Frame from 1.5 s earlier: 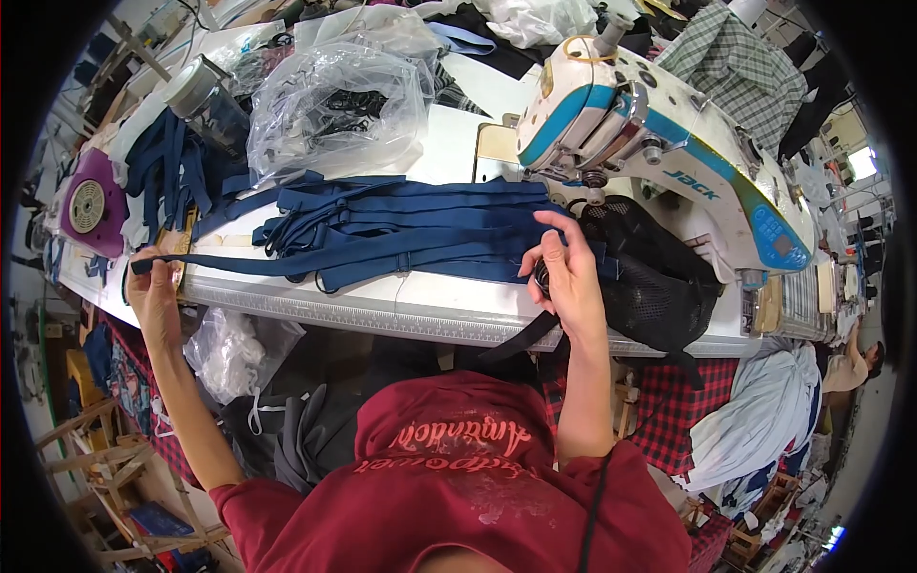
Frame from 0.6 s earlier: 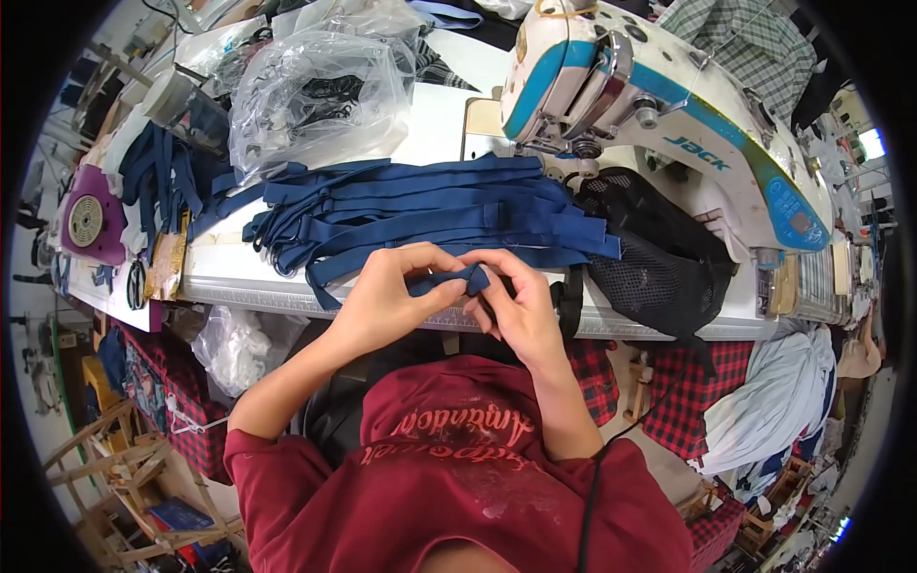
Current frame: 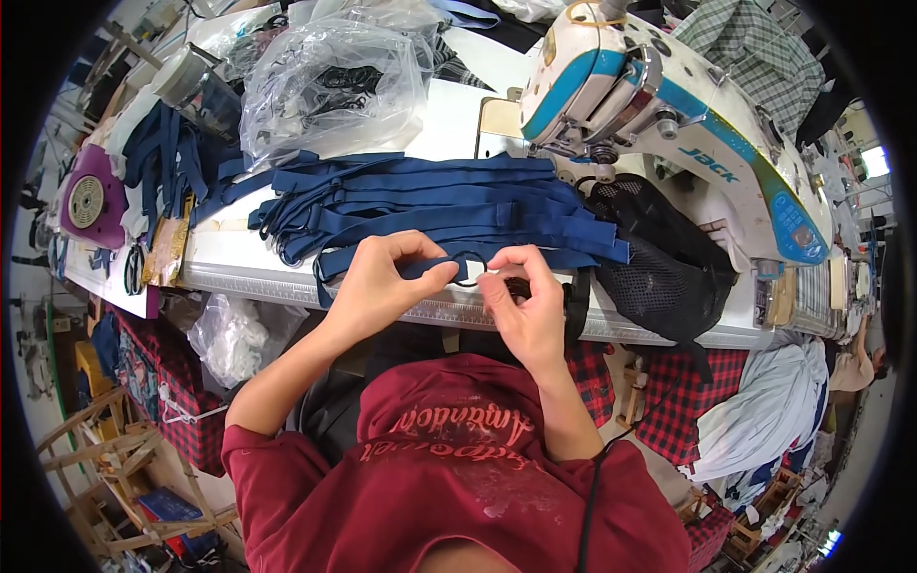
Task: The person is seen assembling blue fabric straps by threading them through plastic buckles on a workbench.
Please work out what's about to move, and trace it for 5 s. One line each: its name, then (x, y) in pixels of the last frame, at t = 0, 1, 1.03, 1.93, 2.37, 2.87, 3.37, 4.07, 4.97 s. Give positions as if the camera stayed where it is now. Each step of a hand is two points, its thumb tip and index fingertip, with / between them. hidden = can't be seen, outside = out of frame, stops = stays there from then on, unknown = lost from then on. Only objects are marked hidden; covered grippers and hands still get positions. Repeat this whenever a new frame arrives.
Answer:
blue fabric strap with buckle: (418, 268) (470, 268) (465, 262) (485, 241) (478, 244) (475, 250) (467, 242) (469, 235) (450, 242)
black plastic ring: (467, 269) hidden hidden (331, 273) (330, 273) (366, 305) (372, 293) (328, 277) hidden
bunch of black plastic rings: (517, 289) (521, 287) (526, 285) (538, 282) (521, 287) (526, 259) (534, 249) (524, 255) (520, 252)
left hand: (450, 274)/(435, 273) (474, 277)/(478, 254) (471, 267)/(474, 248) (493, 250)/(479, 241) (476, 264)/(463, 258) (471, 262)/(462, 251) (431, 195)/(438, 220) (485, 241)/(476, 239) (467, 254)/(450, 244)
right hand: (476, 275)/(492, 264) (492, 270)/(487, 272) (499, 263)/(495, 261) (524, 232)/(523, 242) (505, 247)/(504, 243) (492, 279)/(485, 226) (517, 258)/(506, 204) (475, 264)/(486, 210) (484, 243)/(485, 243)

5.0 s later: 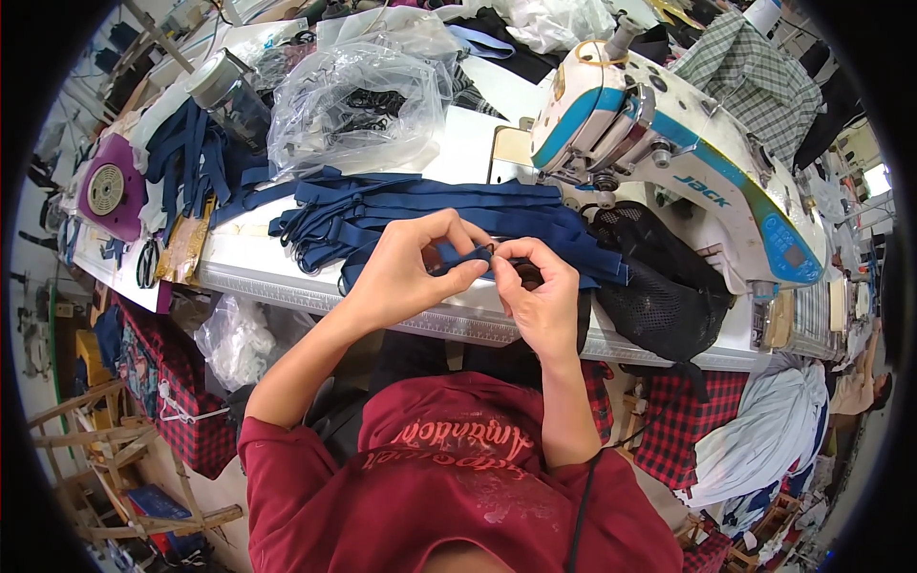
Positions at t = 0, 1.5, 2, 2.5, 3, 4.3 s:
blue fabric strap with buckle: (461, 259) (456, 265) (500, 265) (521, 264) (484, 324) (434, 252)
bunch of black plastic rings: (526, 272) (517, 276) (664, 278) (636, 282) (515, 311) hidden
left hand: (476, 271)/(461, 261) (474, 288)/(466, 239) (412, 257)/(441, 273) (434, 316)/(451, 308) (433, 359)/(433, 344) (330, 278)/(325, 233)
right hand: (493, 262)/(493, 263) (496, 256)/(490, 268) (692, 255)/(674, 256) (663, 250)/(643, 255) (519, 277)/(516, 284) (567, 262)/(566, 243)

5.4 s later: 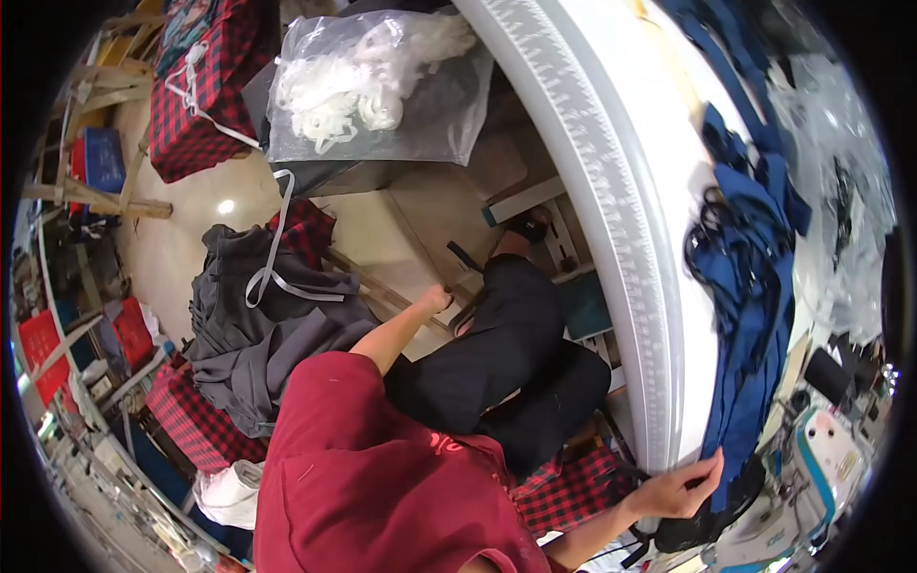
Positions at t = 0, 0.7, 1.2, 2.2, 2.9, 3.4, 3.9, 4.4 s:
left hand: (456, 299)/(453, 294) (454, 292)/(452, 289) (469, 287)/(466, 285) (429, 207)/(421, 198) (440, 238)/(431, 233) (438, 285)/(438, 284) (386, 338)/(387, 332) (392, 361)/(390, 352)
right hand: (717, 467)/(723, 459) (728, 461)/(732, 452) (732, 466)/(734, 461) (740, 469)/(742, 471) (722, 469)/(734, 451) (727, 430)/(732, 420) (721, 403)/(725, 393) (698, 411)/(704, 401)

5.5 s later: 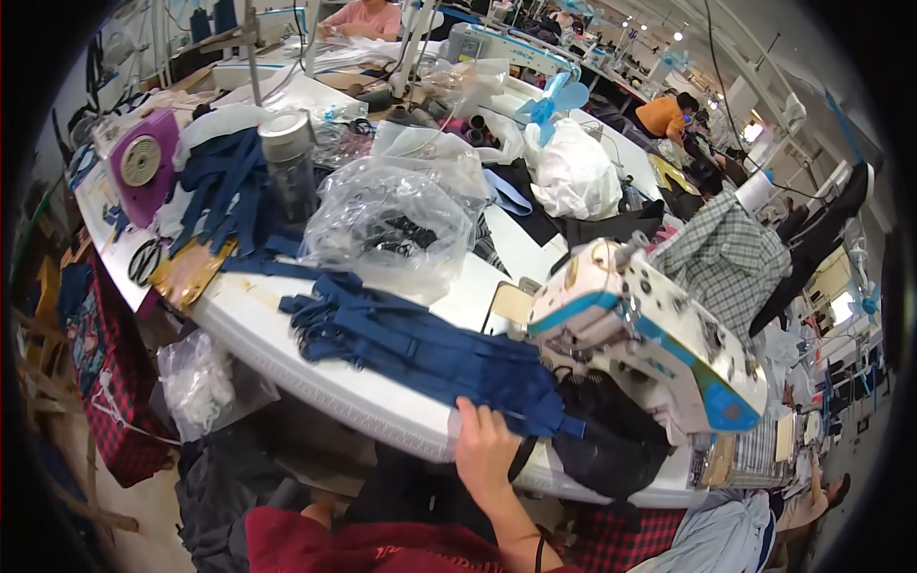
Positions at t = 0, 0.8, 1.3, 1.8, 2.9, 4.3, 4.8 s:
bunch of black plastic rings: hidden hidden hidden hidden (498, 425) (468, 424) (541, 427)
short blue strap piece: hidden hidden (367, 481) (406, 472) hidden hidden hidden
blue fabric strap with buckle: (294, 271) (294, 271) (294, 271) (294, 271) (319, 276) (461, 353) (460, 361)
left hand: (372, 457)/(374, 446) (360, 393)/(359, 381) (354, 482)/(350, 472) (390, 466)/(388, 463) (303, 278)/(309, 264) (439, 333)/(446, 331) (363, 343)/(364, 330)
right hand: (468, 427)/(466, 403) (478, 429)/(474, 404) (425, 449)/(413, 438) (436, 489)/(429, 478) (508, 389)/(495, 380) (479, 385)/(452, 377) (557, 385)/(545, 382)

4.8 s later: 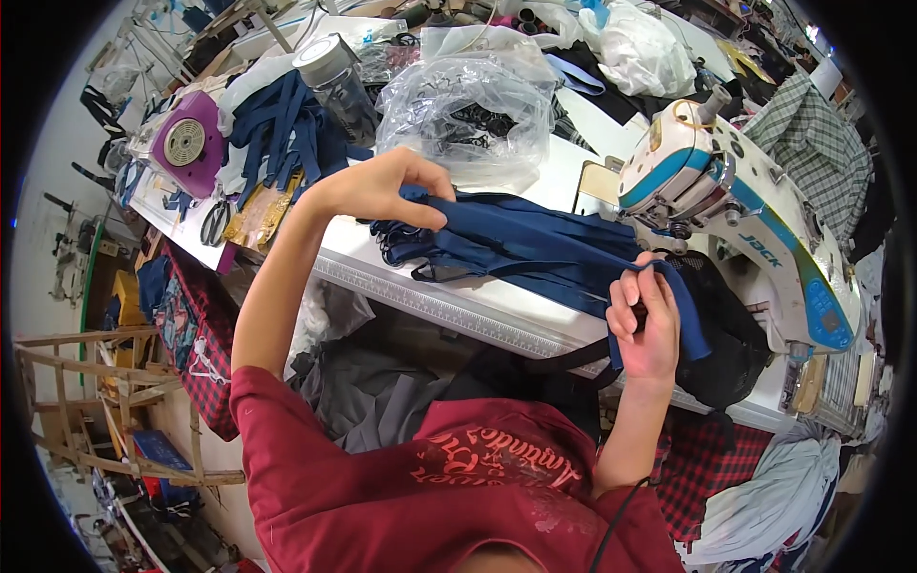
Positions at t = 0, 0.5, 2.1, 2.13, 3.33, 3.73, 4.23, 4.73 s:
blue fabric strap with buckle: (545, 232) (562, 253) (580, 247) stops
blue fabric strap with buckle: hidden (348, 184) (322, 171) (323, 168) (393, 354) (553, 319) (561, 299) (565, 293)
left hand: (441, 232)/(442, 220) (431, 265)/(431, 235) (317, 176)/(315, 171) (307, 168)/(308, 164) (334, 347)/(339, 309) (439, 299)/(448, 272) (441, 270)/(441, 254) (425, 246)/(425, 233)
right hand: (653, 265)/(640, 261) (631, 273)/(641, 267) (508, 308)/(502, 295) (503, 308)/(496, 298) (388, 432)/(341, 361) (622, 325)/(615, 318) (720, 338)/(710, 330) (760, 355)/(755, 343)

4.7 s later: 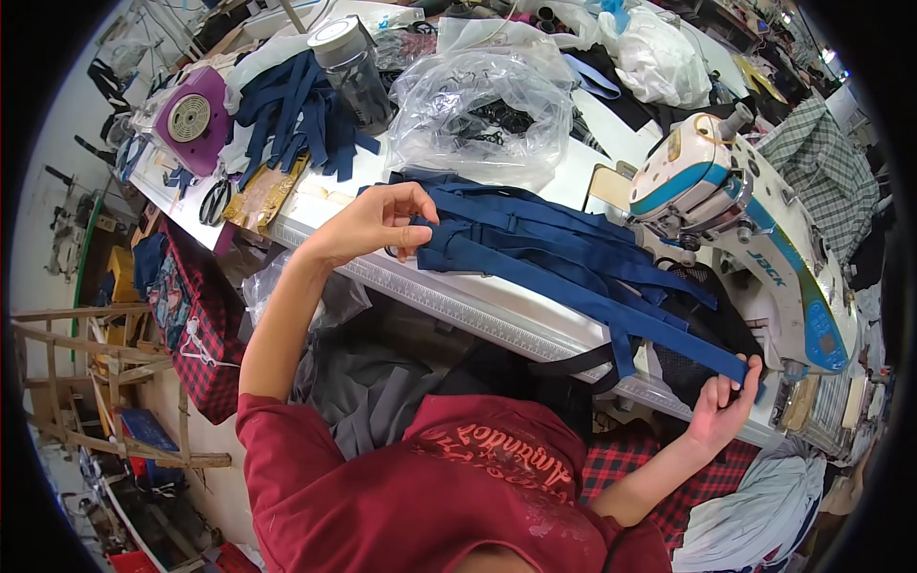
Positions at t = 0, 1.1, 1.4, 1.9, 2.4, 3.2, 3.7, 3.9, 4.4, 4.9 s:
bunch of black plastic rings: hidden (594, 312) (589, 310) (585, 310) (578, 317) (568, 321) (567, 318) (558, 324) (548, 335) (550, 326)
blue fabric strap with buckle: (573, 297) (543, 274) stops
black ring with blue fabric bit: hidden (553, 289) (553, 281) (547, 284) (547, 295) (533, 301) (542, 305) (538, 311) (529, 321) (525, 321)
left hand: (432, 238)/(432, 225) (551, 304)/(546, 267) (548, 307)/(540, 273) (543, 311)/(534, 280) (532, 297)/(529, 289) (528, 288)/(521, 286) (527, 306)/(541, 293) (517, 305)/(529, 295) (510, 320)/(515, 313) (514, 318)/(521, 304)
right hand: (756, 370)/(753, 358) (562, 296)/(567, 292) (552, 292)/(563, 292) (547, 293)/(561, 282) (544, 304)/(556, 297) (532, 312)/(546, 303) (539, 311)/(554, 301) (536, 315)/(548, 306) (526, 329)/(534, 315) (530, 320)/(543, 307)

